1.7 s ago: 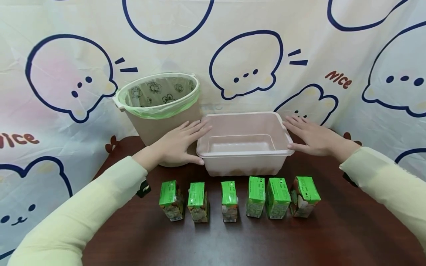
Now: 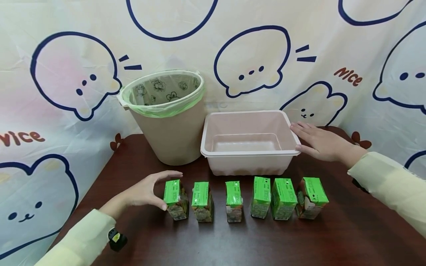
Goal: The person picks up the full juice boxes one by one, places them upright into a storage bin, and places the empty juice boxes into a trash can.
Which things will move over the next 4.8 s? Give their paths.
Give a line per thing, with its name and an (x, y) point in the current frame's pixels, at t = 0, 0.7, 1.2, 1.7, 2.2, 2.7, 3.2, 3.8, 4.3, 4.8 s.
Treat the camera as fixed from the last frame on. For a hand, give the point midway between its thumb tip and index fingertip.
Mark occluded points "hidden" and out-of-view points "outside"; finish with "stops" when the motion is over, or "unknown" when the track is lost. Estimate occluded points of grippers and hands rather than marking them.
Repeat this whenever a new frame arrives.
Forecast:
green-topped juice box: (176, 200) (176, 200) (176, 198) (172, 187) (172, 168) (190, 150) (221, 132) (250, 122) (263, 123) (271, 130)
left hand: (172, 191) (176, 194) (176, 191) (172, 178) (171, 158) (191, 137) (224, 117) (253, 108) (267, 110) (274, 119)

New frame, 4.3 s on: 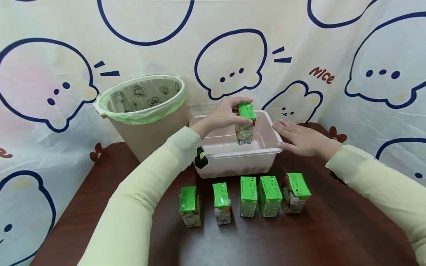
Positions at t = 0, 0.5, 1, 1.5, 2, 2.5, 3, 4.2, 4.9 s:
green-topped juice box: (245, 123) (253, 130) (254, 135) (256, 138) stops
left hand: (248, 111) (255, 119) (257, 126) (258, 134) (257, 140) (257, 139) (255, 140) (246, 131) (224, 137)

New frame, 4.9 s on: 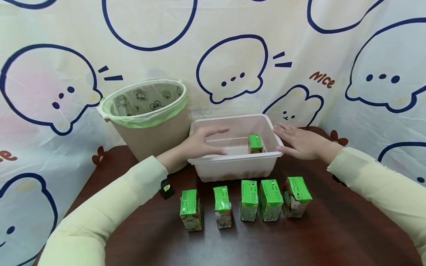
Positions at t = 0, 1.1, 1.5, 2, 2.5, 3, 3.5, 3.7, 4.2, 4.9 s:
green-topped juice box: (191, 210) (191, 210) (191, 210) (191, 210) (191, 211) (191, 210) (190, 206) (190, 199) (193, 180) (207, 143)
left hand: (225, 141) (187, 175) (187, 194) (188, 207) (192, 206) (192, 205) (192, 199) (191, 192) (193, 172) (207, 130)

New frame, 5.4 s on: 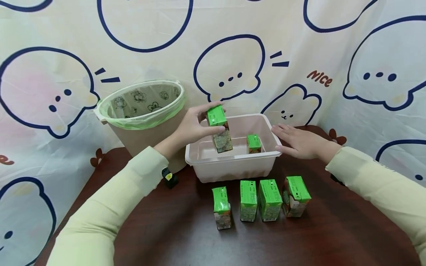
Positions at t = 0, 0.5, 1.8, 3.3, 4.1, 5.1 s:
green-topped juice box: (220, 129) (230, 130) (237, 142) (240, 145) stops
left hand: (219, 115) (231, 119) (239, 136) (241, 146) (239, 143) (231, 136)

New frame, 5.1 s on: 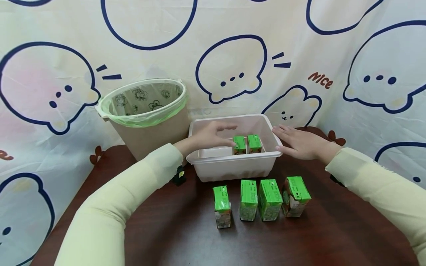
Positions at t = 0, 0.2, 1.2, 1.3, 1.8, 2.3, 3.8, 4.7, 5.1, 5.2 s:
green-topped juice box: (222, 207) (222, 207) (222, 207) (222, 207) (222, 207) (222, 207) (222, 207) (223, 187) (220, 165) (220, 159)
left hand: (233, 135) (229, 134) (222, 167) (222, 171) (221, 192) (223, 201) (225, 200) (224, 178) (221, 156) (219, 149)

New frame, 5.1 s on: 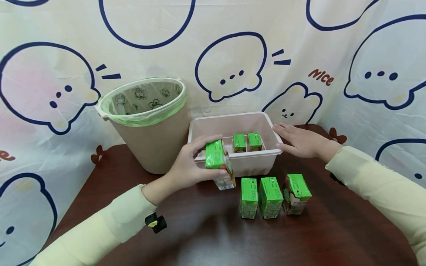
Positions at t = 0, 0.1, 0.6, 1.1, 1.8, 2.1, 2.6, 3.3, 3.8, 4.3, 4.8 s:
green-topped juice box: (220, 164) (219, 158) (218, 132) (219, 124) (218, 135) (219, 138) (221, 141) (224, 144) stops
left hand: (220, 155) (219, 148) (217, 119) (217, 110) (219, 124) (219, 129) (222, 135) (226, 140) stops

